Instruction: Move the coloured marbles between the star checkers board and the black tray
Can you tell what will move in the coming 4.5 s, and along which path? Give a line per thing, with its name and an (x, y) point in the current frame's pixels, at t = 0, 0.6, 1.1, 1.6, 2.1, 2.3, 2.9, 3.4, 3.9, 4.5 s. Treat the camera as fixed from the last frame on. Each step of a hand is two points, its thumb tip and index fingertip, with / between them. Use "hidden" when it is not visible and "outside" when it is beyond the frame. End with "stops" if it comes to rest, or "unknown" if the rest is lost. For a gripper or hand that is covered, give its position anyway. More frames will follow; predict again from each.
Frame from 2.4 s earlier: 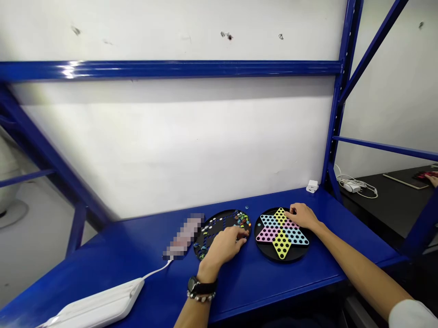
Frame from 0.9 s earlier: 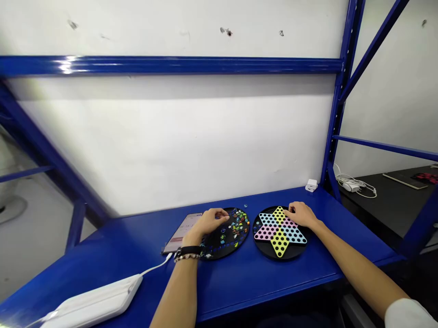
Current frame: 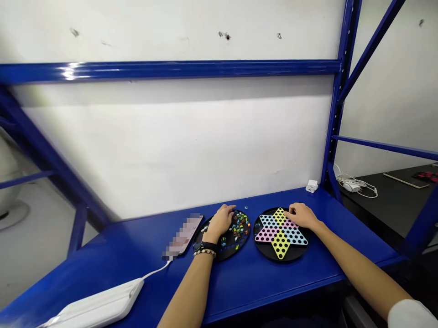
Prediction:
left hand: (232, 212)/(236, 206) (239, 215)/(240, 213) (262, 224)/(261, 224) (205, 240)/(201, 238) (211, 223)/(210, 221) (248, 217)/(246, 217) (234, 215)/(239, 213) (238, 228)/(246, 220) (239, 225)/(243, 218) (239, 225)/(237, 217)

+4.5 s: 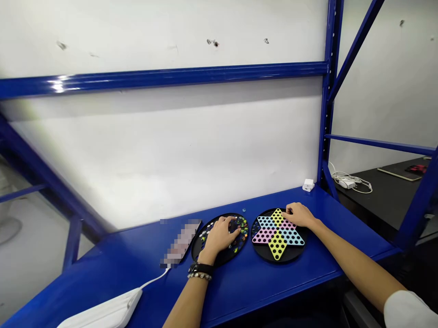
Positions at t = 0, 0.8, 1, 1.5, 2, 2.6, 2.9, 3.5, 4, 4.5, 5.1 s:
left hand: (238, 228)/(236, 220) (246, 231)/(246, 232) (246, 232)/(247, 233) (246, 230)/(247, 237) (270, 253)/(272, 251) (235, 237)/(237, 234) (240, 244)/(239, 239) (239, 241)/(239, 242) (249, 236)/(250, 235) (232, 229)/(235, 230) (246, 244)/(250, 243)

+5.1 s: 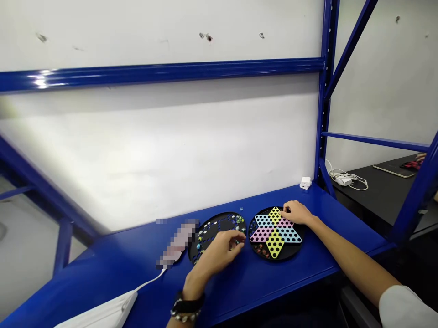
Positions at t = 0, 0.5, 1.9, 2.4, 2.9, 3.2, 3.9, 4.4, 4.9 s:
teal glass marble: hidden hidden hidden hidden hidden hidden (208, 252) (185, 220) hidden
left hand: (243, 244)/(247, 242) (258, 247)/(259, 253) (201, 245)/(204, 245) (199, 250)/(200, 246) unknown
right hand: (281, 212)/(287, 216) (281, 212)/(286, 216) (279, 214)/(279, 211) (280, 209)/(286, 212) (278, 213)/(281, 212) stops

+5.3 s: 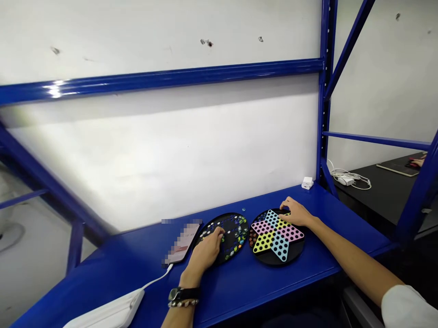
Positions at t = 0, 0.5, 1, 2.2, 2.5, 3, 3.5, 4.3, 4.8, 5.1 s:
left hand: (221, 234)/(224, 235) (223, 231)/(219, 243) (244, 235)/(243, 234) (235, 227)/(237, 226) (239, 227)/(238, 224) (241, 230)/(239, 225) (232, 216)/(233, 223) (244, 225)/(244, 232) (246, 232)/(243, 232) (243, 230)/(241, 234)

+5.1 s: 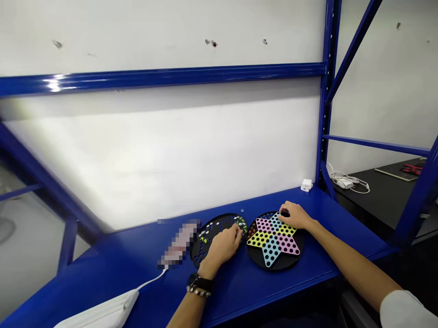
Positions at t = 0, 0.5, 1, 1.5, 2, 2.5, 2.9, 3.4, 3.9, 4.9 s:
left hand: (241, 231)/(239, 235) (239, 230)/(239, 233) (239, 232)/(241, 235) (239, 232)/(239, 235) (265, 251)/(261, 251) (268, 245)/(266, 252) (266, 246)/(264, 254) (257, 233)/(260, 244) (241, 255)/(242, 250) (245, 248)/(247, 246)

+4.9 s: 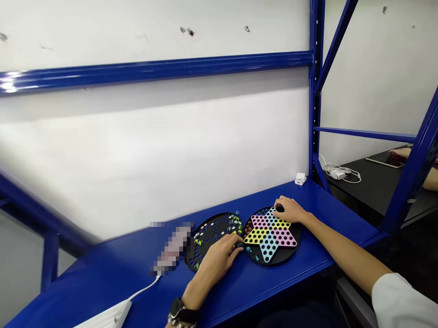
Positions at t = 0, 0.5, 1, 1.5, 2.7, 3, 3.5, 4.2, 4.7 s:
light blue glass marble: (237, 212) (237, 212) (238, 211) (259, 252) hidden hidden hidden hidden hidden
light blue glass marble: (241, 245) (250, 235) hidden hidden hidden hidden hidden hidden hidden
left hand: (241, 246)/(243, 244) (252, 238)/(256, 237) (238, 212)/(241, 212) (260, 247)/(258, 250) (211, 227)/(211, 221) (212, 232)/(214, 223) (234, 226)/(237, 225) (242, 228)/(242, 227) (240, 227)/(239, 227)
right hand: (274, 212)/(276, 210) (274, 212)/(276, 210) (274, 212)/(276, 210) (274, 212)/(276, 210) (276, 205)/(281, 208) stops

